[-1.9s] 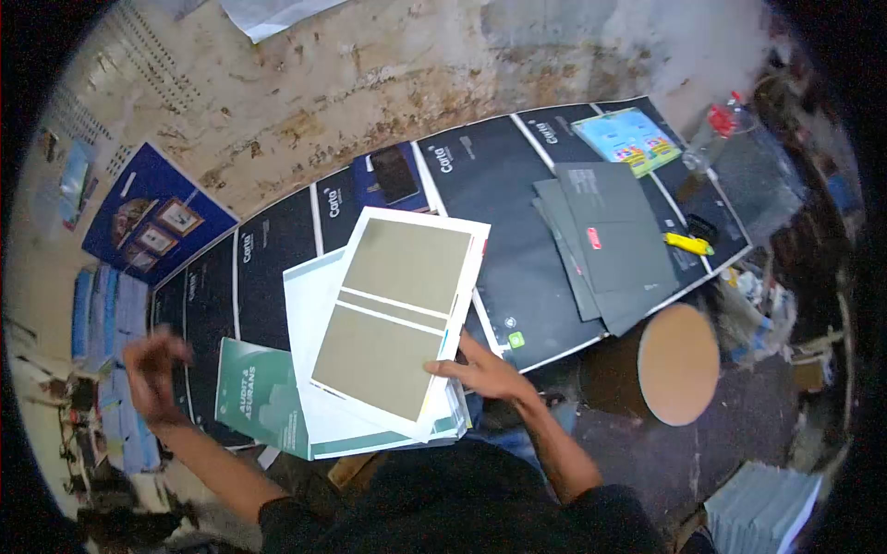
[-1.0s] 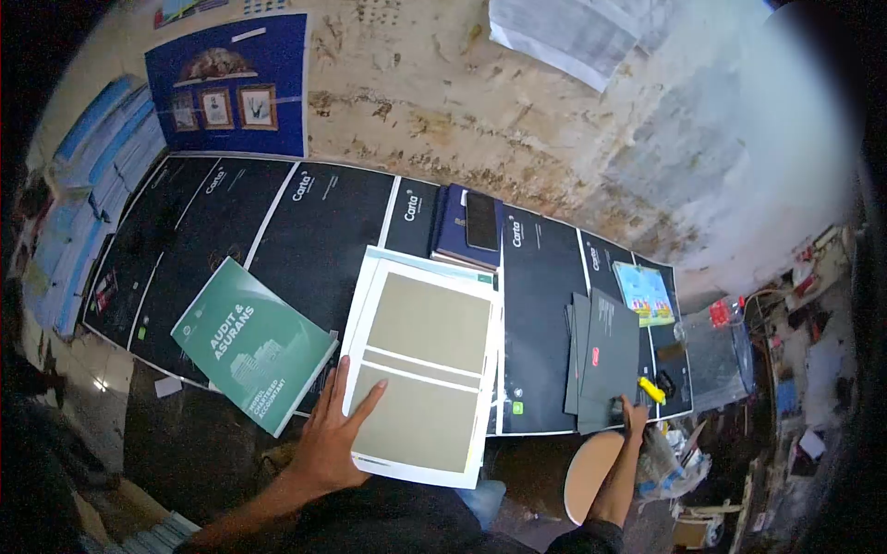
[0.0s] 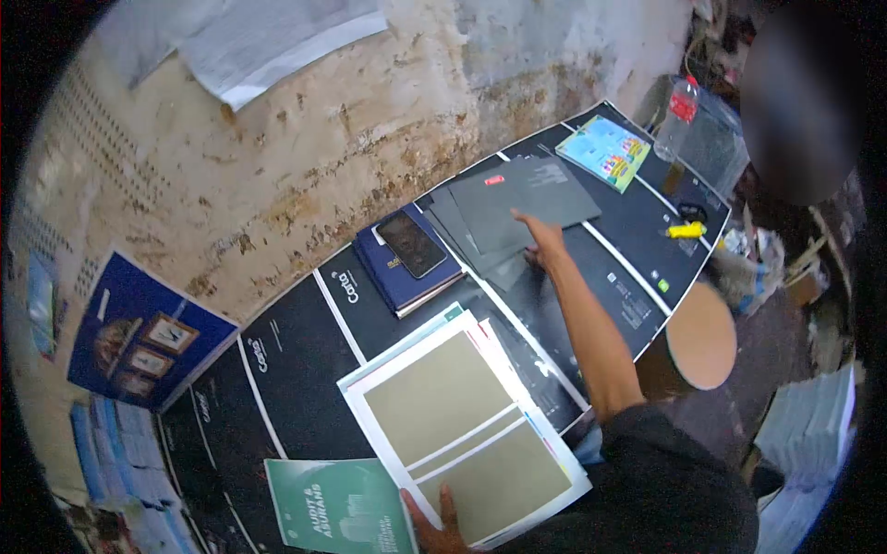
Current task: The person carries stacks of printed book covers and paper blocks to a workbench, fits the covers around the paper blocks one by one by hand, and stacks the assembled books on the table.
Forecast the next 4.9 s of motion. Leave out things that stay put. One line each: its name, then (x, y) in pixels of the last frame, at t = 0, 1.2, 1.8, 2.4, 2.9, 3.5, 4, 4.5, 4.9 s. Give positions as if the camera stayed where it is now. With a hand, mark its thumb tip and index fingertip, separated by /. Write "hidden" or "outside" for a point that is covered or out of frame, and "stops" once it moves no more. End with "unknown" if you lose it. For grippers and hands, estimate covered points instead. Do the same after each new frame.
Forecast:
dark gray cover sheets: (513, 211) (508, 242) stops
olive-paneled cover sheets: (464, 436) (545, 140) (488, 193) stops
olive-paneled sheets with color bar: hidden hidden hidden hidden hidden (475, 452) (465, 434) (500, 415) (529, 159)
batch of green book covers: hidden (456, 431) (454, 436) (461, 478) (467, 483) hidden hidden hidden hidden
left hand: (469, 509)/(426, 489) (458, 495)/(401, 479) (371, 394)/(353, 378) (350, 518)/(325, 503) (381, 506)/(349, 491) (468, 351)/(462, 300) (421, 412)/(381, 366) (431, 479)/(384, 442) (424, 480)/(397, 455)
right hand: (513, 212)/(534, 225) (599, 162)/(601, 155) (526, 512)/(530, 482) (550, 505)/(538, 502) (554, 508)/(546, 497) (559, 536)/(560, 495) outside (565, 391)/(570, 385) (586, 184)/(602, 175)

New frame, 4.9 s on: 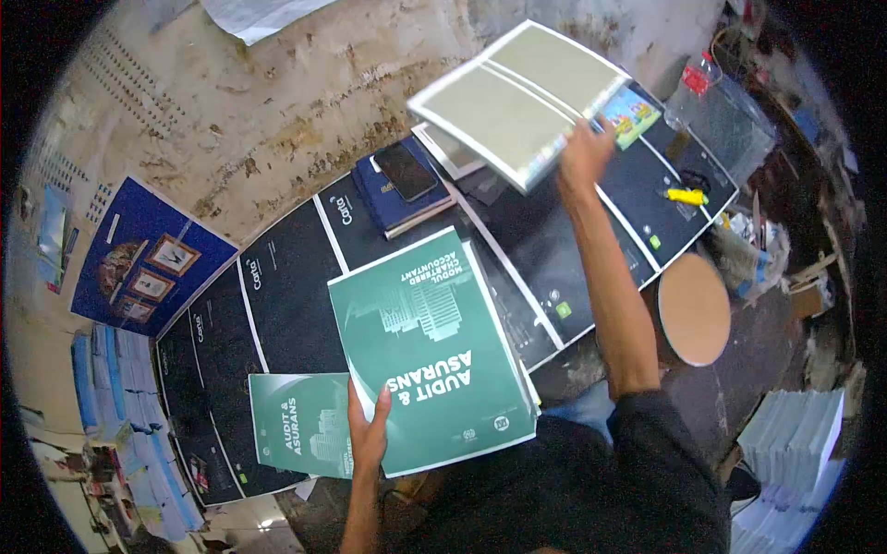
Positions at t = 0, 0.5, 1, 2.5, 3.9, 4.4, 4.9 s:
olive-paneled sheets with color bar: (524, 100) (498, 137) stops
batch of green book covers: (430, 353) (436, 352) (443, 351) (498, 335) (461, 321) (584, 256) (607, 251)
left hand: (386, 390)/(365, 365) (378, 384)/(367, 363) (376, 378)/(370, 362) (523, 416)/(527, 368) (506, 436)/(503, 397) (519, 422)/(501, 365) (537, 425)/(511, 363)
right hand: (573, 122)/(593, 118) (471, 320)/(485, 278) (501, 290)/(479, 266) (554, 399)/(546, 393) (534, 388)/(542, 349) (589, 320)/(595, 317) (640, 308)/(626, 278)

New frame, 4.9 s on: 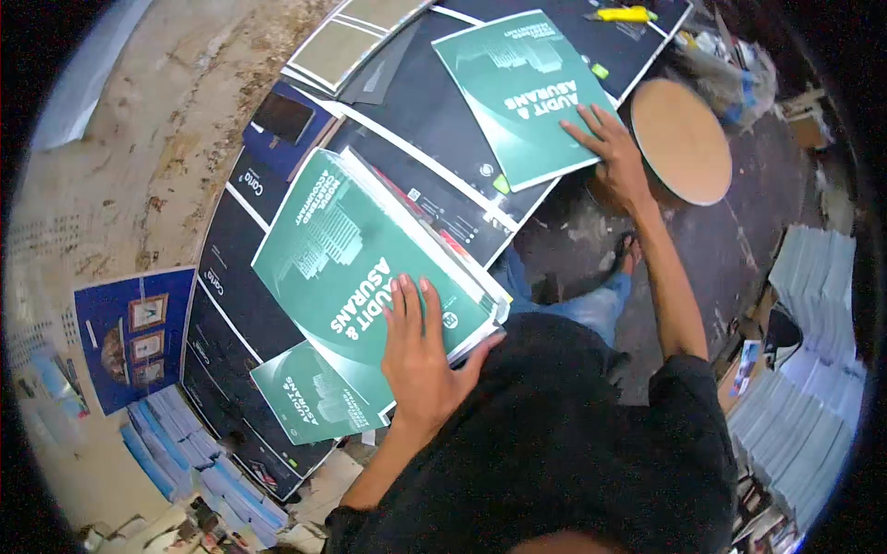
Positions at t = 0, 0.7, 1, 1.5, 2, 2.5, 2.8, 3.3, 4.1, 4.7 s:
batch of green book covers: (527, 97) (478, 109) (478, 109) (478, 109) (478, 109) (478, 109) (478, 109) (478, 109) (478, 109) hidden
batch of green book covers: (363, 277) (370, 274) (363, 269) (363, 292) (466, 147) (555, 74) (549, 103) (557, 107) stops
batch of green book covers: hidden hidden hidden hidden (359, 276) (359, 276) (370, 271) (371, 270) (366, 291) (480, 146)
left hand: (492, 340)/(426, 281) (467, 336)/(433, 277) (460, 343)/(428, 285) (259, 362)/(265, 333) (465, 332)/(428, 277) (496, 340)/(430, 280) (491, 323)/(428, 273) (471, 329)/(432, 274) (273, 354)/(252, 340) (473, 318)/(429, 268)
right hand: (601, 152)/(568, 121) (493, 300)/(490, 293) (481, 314)/(460, 274) (417, 359)/(382, 334) (489, 244)/(499, 226) (619, 136)/(624, 96) (615, 179)/(594, 132) (498, 301)/(492, 288) (412, 355)/(388, 323) (505, 222)/(515, 212)

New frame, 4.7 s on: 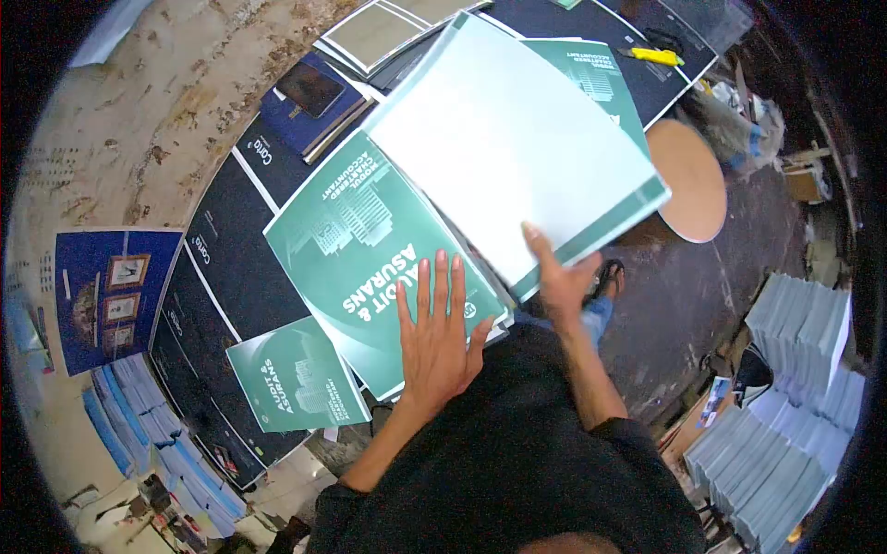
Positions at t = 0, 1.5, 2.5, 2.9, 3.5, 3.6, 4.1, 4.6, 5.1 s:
batch of green book covers: (513, 152) (573, 134) (573, 134) (573, 134) hidden hidden hidden hidden hidden
batch of green book covers: (377, 263) (405, 256) (376, 234) (545, 100) (577, 142) (577, 142) (577, 142) (577, 142) hidden
batch of green book covers: hidden hidden (337, 288) (337, 288) (386, 264) (387, 265) (377, 260) (441, 178) (565, 132)
right hand: (531, 228)/(540, 220) (511, 293)/(506, 292) (484, 298)/(476, 259) (579, 194)/(594, 185) (606, 252)/(598, 208) (539, 291)/(532, 265) (445, 302)/(473, 233) (542, 231)/(553, 174) (624, 154)/(642, 138)

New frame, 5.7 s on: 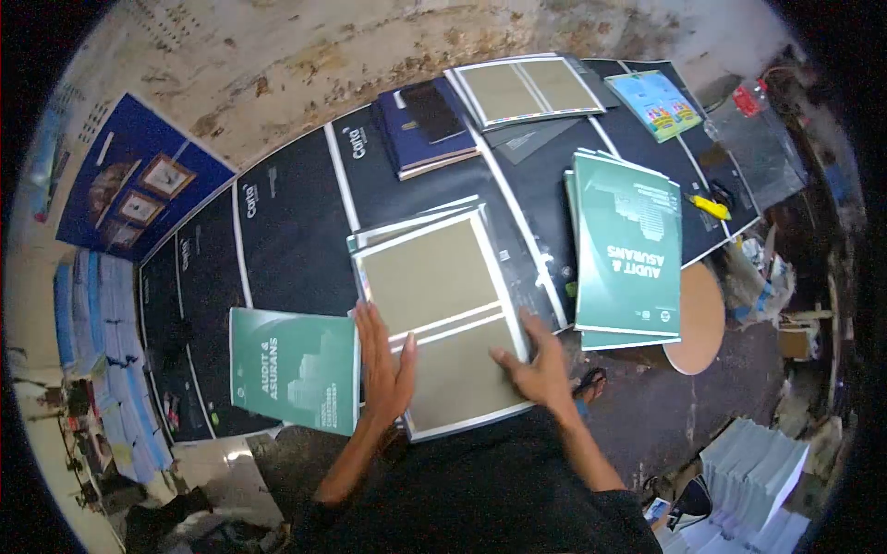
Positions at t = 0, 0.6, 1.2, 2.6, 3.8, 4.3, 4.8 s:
gray covers with olive-paneled backs: (441, 325) (477, 276) (528, 88) stops
red covers with olive-paneled backs: hidden hidden hidden hidden (427, 306) (437, 293) (670, 224)
stack of green book covers: hidden (385, 315) (385, 315) (450, 315) (343, 291) (358, 300) hidden
left hand: (412, 339)/(368, 306) (412, 337)/(372, 301) (422, 336)/(384, 302) (360, 332)/(367, 304) (362, 242)/(362, 242) (369, 249)/(341, 265) (415, 314)/(371, 278)
right hand: (496, 351)/(519, 310) (514, 253)/(527, 232) (558, 139)/(553, 101) (508, 380)/(512, 363) (479, 364)/(486, 336) (460, 399)/(444, 328) (699, 260)/(707, 244)

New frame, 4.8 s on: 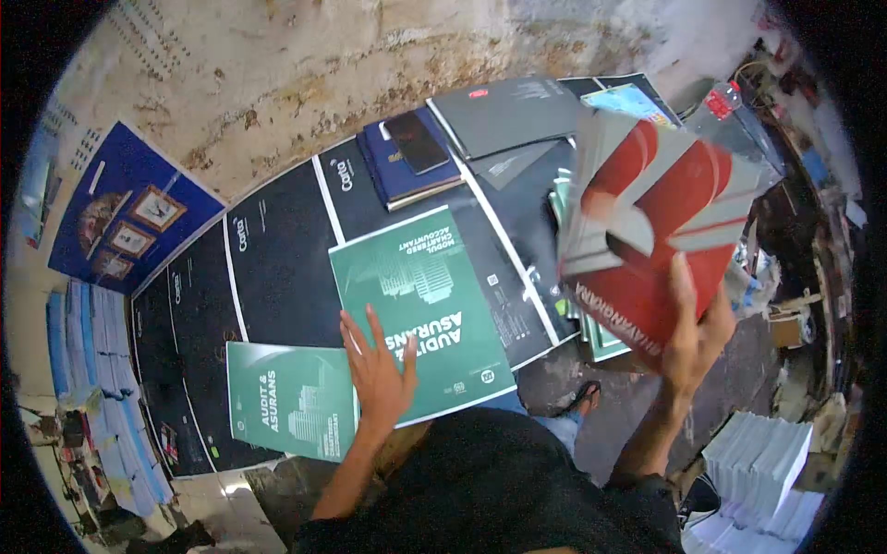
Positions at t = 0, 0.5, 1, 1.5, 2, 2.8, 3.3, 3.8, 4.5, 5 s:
red covers with olive-paneled backs: (651, 235) (539, 99) (528, 122) stops
batch of green book covers: (423, 316) (423, 316) (423, 316) (433, 320) (438, 318) (404, 312) (581, 249) (634, 257) (637, 272) (637, 272)
batch of green book covers: hidden hidden hidden hidden hidden hidden (435, 317) (435, 317) (438, 316) (465, 303)
left hand: (412, 342)/(368, 309) (415, 341)/(371, 308) (497, 394)/(481, 341) (505, 391)/(504, 345) (490, 389)/(502, 345) (408, 393)/(390, 359) (465, 388)/(453, 346) (504, 395)/(485, 344) (486, 389)/(490, 351) (471, 392)/(446, 344)
right hand: (680, 269)/(686, 253) (449, 169)/(447, 167) (553, 366)/(547, 366) (543, 371)/(537, 366) (524, 378)/(525, 360) (476, 381)/(479, 346) (587, 321)/(591, 324) (635, 337)/(633, 290) (530, 368)/(514, 374) (521, 334)/(526, 302)

